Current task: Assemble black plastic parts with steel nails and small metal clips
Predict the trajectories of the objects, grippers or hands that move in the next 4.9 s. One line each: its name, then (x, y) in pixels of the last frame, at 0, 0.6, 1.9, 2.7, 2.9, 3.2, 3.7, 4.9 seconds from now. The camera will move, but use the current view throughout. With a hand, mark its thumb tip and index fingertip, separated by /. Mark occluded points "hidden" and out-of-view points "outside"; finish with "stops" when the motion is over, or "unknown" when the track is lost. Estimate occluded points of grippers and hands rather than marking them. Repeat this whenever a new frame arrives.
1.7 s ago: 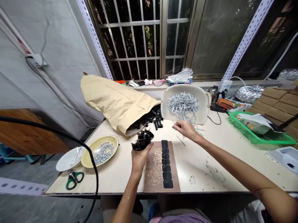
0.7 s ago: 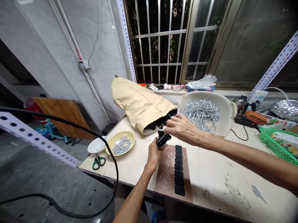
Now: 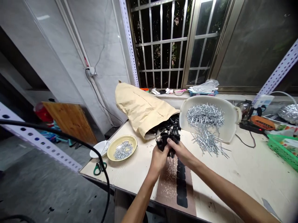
bunch of black plastic parts: (168, 139) (175, 136) (186, 142) stops
black plastic part with nail: hidden hidden hidden (199, 175) (198, 170) (189, 162) (181, 164) (188, 166)
left hand: (171, 142)/(170, 139) (182, 144)/(180, 143) (183, 147)/(186, 135) (192, 174)/(200, 163) (152, 163)/(153, 157) (148, 167)/(150, 168) (156, 161)/(158, 161) (164, 160)/(164, 159)
right hand: (168, 139)/(164, 140) (174, 138)/(176, 132) (200, 134)/(198, 134) (187, 152)/(183, 153) (185, 155)/(183, 158) (179, 158)/(177, 156) (166, 162)/(163, 160) (171, 161)/(173, 163)

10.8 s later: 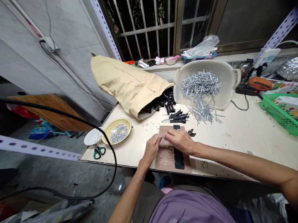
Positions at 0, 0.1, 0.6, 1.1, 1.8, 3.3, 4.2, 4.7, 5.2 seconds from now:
black plastic part with nail: (184, 134) (185, 138) (177, 136) (177, 137) (187, 136) (187, 141) (199, 140) (195, 145) (192, 144)
left hand: (161, 138)/(160, 144) (162, 138)/(161, 144) (163, 137)/(165, 138) (163, 137)/(164, 138) (165, 139)/(164, 144) (164, 134)/(167, 136) (172, 143)/(173, 142) (169, 137)/(169, 139) (171, 137)/(170, 137)
right hand: (167, 138)/(167, 139) (167, 138)/(169, 141) (168, 139)/(169, 141) (168, 137)/(169, 141) (170, 139)/(171, 141) (171, 138)/(165, 134) (188, 135)/(183, 131) (183, 139)/(178, 136) (178, 140)/(174, 138)

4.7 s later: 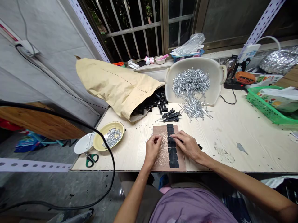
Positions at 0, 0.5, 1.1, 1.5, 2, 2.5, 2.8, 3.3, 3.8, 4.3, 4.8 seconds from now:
black plastic part with nail: (187, 143) (184, 143) (186, 142) (186, 141) (184, 142) (181, 142) (188, 137) (193, 139) (193, 125) (193, 133) (195, 141)
left hand: (162, 137)/(162, 139) (163, 138)/(162, 138) (164, 138)/(165, 137) (163, 138)/(165, 138) (161, 138)/(163, 138) (161, 138)/(162, 139) (161, 137)/(161, 132) (162, 139)/(163, 136) stops
right hand: (175, 139)/(170, 136) (170, 140)/(166, 138) (171, 140)/(167, 139) (170, 140)/(168, 140) (167, 140)/(166, 140) (167, 140)/(166, 141) (173, 135)/(172, 136) (178, 141)/(179, 145) (177, 131)/(178, 132) (178, 135)/(179, 136) (180, 146)/(182, 148)

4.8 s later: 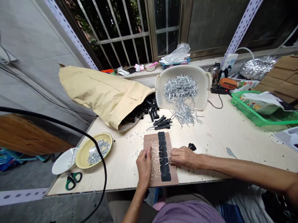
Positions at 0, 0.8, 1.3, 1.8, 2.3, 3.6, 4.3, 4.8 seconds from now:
black plastic part with nail: (186, 151) hidden hidden (203, 142) stops
black plastic part with nail: hidden hidden (160, 126) (149, 132) (156, 137) (182, 133) (185, 136) (185, 148)
left hand: (150, 150)/(152, 147) (131, 151)/(133, 149) (142, 146)/(143, 145) (135, 140)/(137, 139) (136, 141)/(137, 140) (150, 144)/(147, 139) stops
right hand: (171, 157)/(173, 158) (153, 129)/(154, 128) (152, 128)/(154, 129) (146, 137)/(140, 136) (144, 140)/(143, 139) (169, 138)/(171, 140) (170, 140)/(172, 142) (172, 155)/(173, 157)

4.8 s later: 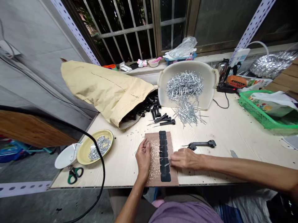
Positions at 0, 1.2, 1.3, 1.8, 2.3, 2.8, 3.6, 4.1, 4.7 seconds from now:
black plastic part with nail: (187, 151) (196, 145) stops
black plastic part with nail: hidden (166, 122) (165, 123) (166, 131) (168, 136) (178, 137) (183, 156) (192, 133) (206, 134)
left hand: (150, 144)/(147, 139) (140, 133)/(140, 134) (138, 131)/(140, 132) (141, 133)/(141, 133) (142, 135)/(144, 134) (150, 139)/(151, 136) (147, 142)/(147, 138) (148, 142)/(147, 139) (173, 141)/(176, 143)
right hand: (173, 156)/(174, 158) (157, 124)/(153, 123) (153, 128)/(149, 126) (148, 134)/(147, 133) (151, 136)/(150, 135) (162, 138)/(163, 138) (173, 150)/(173, 155) (178, 131)/(176, 132) (192, 132)/(189, 131)

